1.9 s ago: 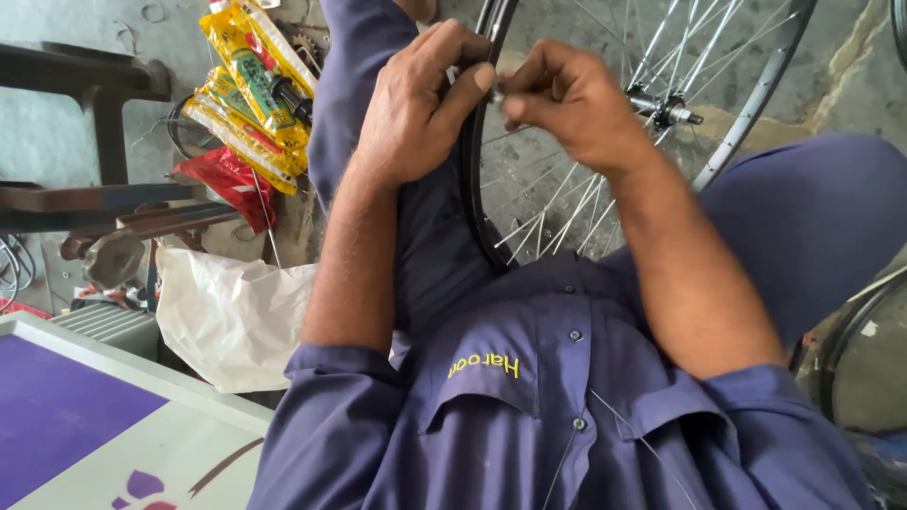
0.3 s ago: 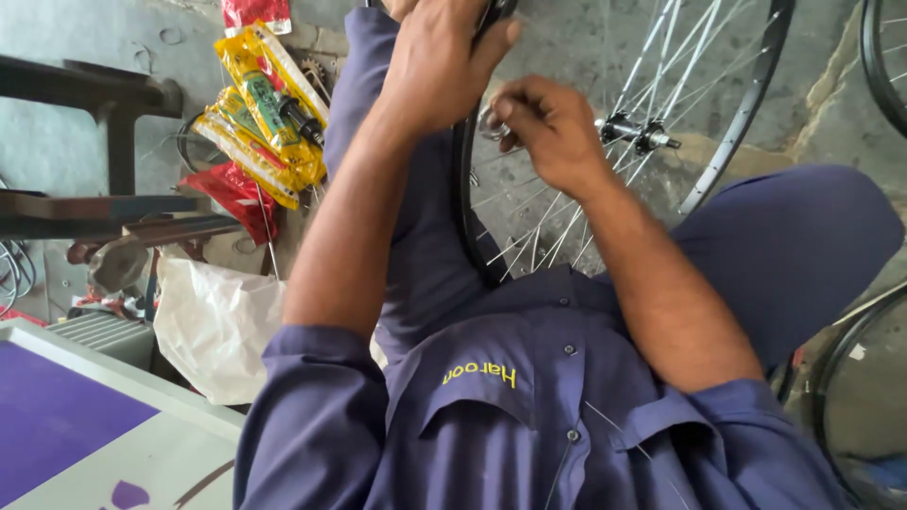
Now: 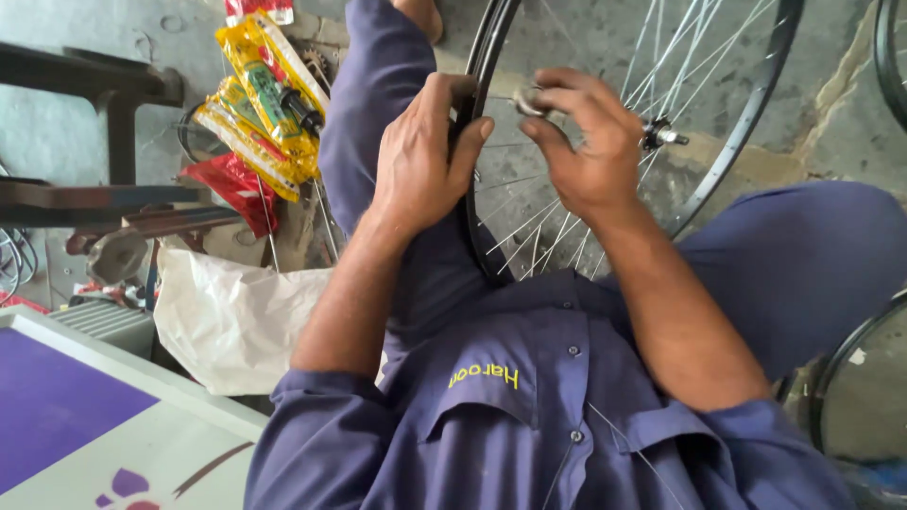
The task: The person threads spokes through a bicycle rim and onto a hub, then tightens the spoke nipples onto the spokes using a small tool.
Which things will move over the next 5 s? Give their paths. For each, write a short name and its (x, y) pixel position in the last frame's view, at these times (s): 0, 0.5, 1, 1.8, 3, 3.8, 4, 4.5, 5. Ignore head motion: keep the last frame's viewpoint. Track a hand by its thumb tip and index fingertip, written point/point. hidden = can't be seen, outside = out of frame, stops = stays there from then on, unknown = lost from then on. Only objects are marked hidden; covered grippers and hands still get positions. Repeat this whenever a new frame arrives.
black bicycle wheel with silver spokes: (638, 130) (642, 129) (646, 131) (643, 132) (641, 136) (631, 144) (640, 136) (662, 121) (665, 128)
small round metal spoke wrench: (530, 101) (505, 104) (508, 102) (514, 106) (511, 102) (490, 122) (498, 107) (513, 87) (514, 92)
left hand: (486, 122)/(466, 92) (491, 124)/(470, 100) (492, 126)/(472, 103) (493, 124)/(478, 102) (492, 127)/(475, 108) (495, 76)/(477, 22) (504, 62)/outside (498, 132)/(486, 68) (496, 129)/(489, 81)
right hand: (522, 125)/(536, 103) (491, 116)/(505, 85) (513, 129)/(523, 97) (492, 115)/(508, 91) (503, 118)/(531, 94) (500, 116)/(499, 113) (510, 107)/(513, 97) (523, 79)/(517, 74) (513, 107)/(528, 81)

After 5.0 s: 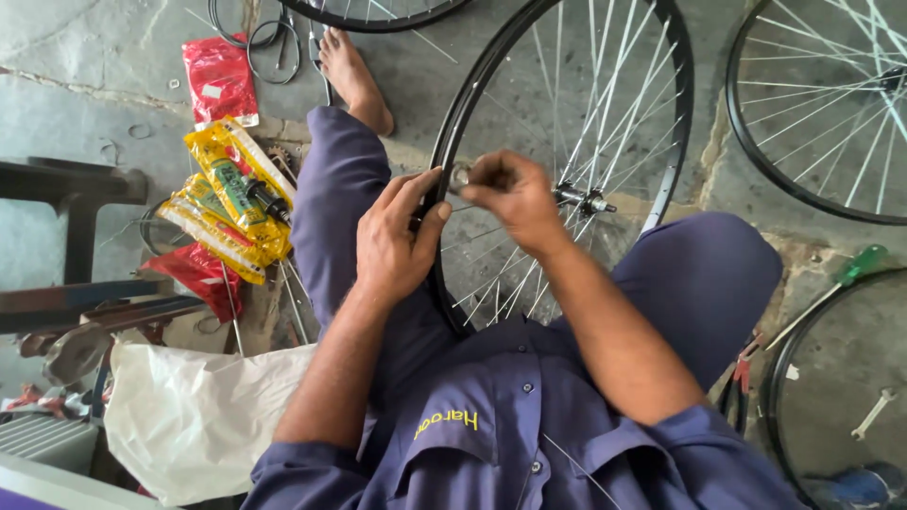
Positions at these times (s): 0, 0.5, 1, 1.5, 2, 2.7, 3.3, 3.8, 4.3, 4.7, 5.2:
small round metal spoke wrench: (461, 176) (459, 174) (465, 175) (467, 174) (464, 173) (467, 178) (451, 221) (459, 171) (464, 188) (463, 180) (462, 180)
right hand: (461, 188)/(471, 167) (448, 196)/(457, 158) (462, 192)/(474, 166) (448, 196)/(458, 161) (460, 187)/(480, 171) (453, 191)/(456, 174) (459, 218)/(455, 207) (465, 178)/(461, 172) (445, 194)/(459, 173) (444, 194)/(457, 165) (457, 194)/(470, 172)

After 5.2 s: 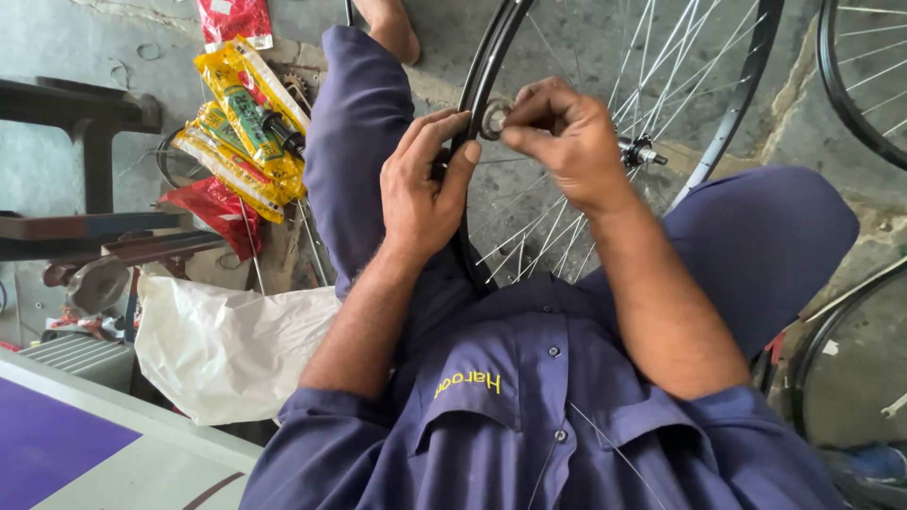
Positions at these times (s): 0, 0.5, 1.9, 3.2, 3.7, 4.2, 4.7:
small round metal spoke wrench: (496, 119) (498, 117) (483, 141) (493, 106) stops
left hand: (474, 145)/(464, 116) (478, 140)/(466, 111) (494, 65)/(483, 20) (480, 121)/(464, 92) stops
right hand: (490, 136)/(506, 110) (475, 146)/(491, 102) (481, 167)/(491, 151) (495, 119)/(511, 94) (473, 124)/(486, 85) (492, 120)/(506, 99) (498, 123)/(497, 92)

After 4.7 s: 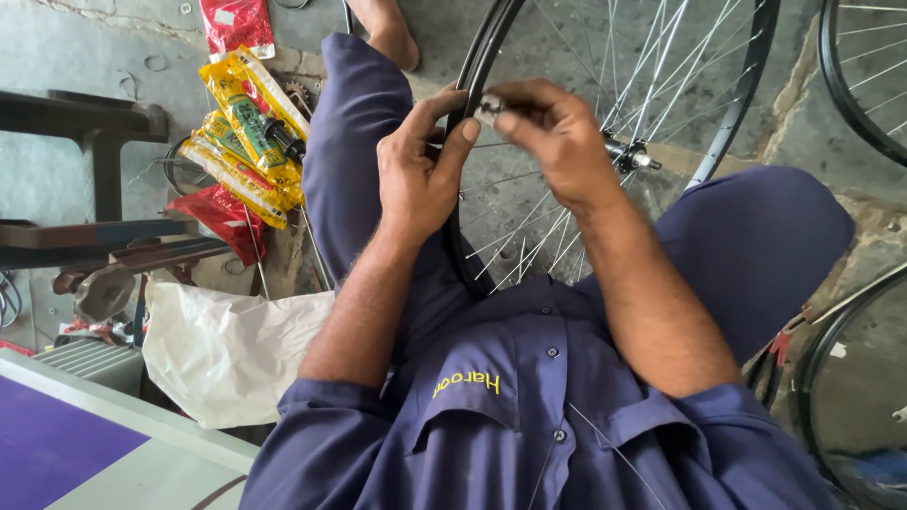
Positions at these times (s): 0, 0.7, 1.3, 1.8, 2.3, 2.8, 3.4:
black bicycle wheel with silver spokes: (618, 152) (617, 154) (617, 153) (620, 150) (621, 117) (622, 69) (585, 164)
small round metal spoke wrench: (490, 108) (494, 112) (491, 103) (572, 71) (607, 106) (655, 155) (498, 159)
left hand: (476, 124)/(461, 94) (477, 124)/(461, 96) (473, 121)/(451, 82) (507, 106)/(485, 67) unknown
right hand: (500, 128)/(499, 98) (486, 126)/(487, 94) (488, 121)/(484, 91) (580, 90)/(580, 72) outside (656, 183)/(673, 157) (491, 174)/(504, 157)

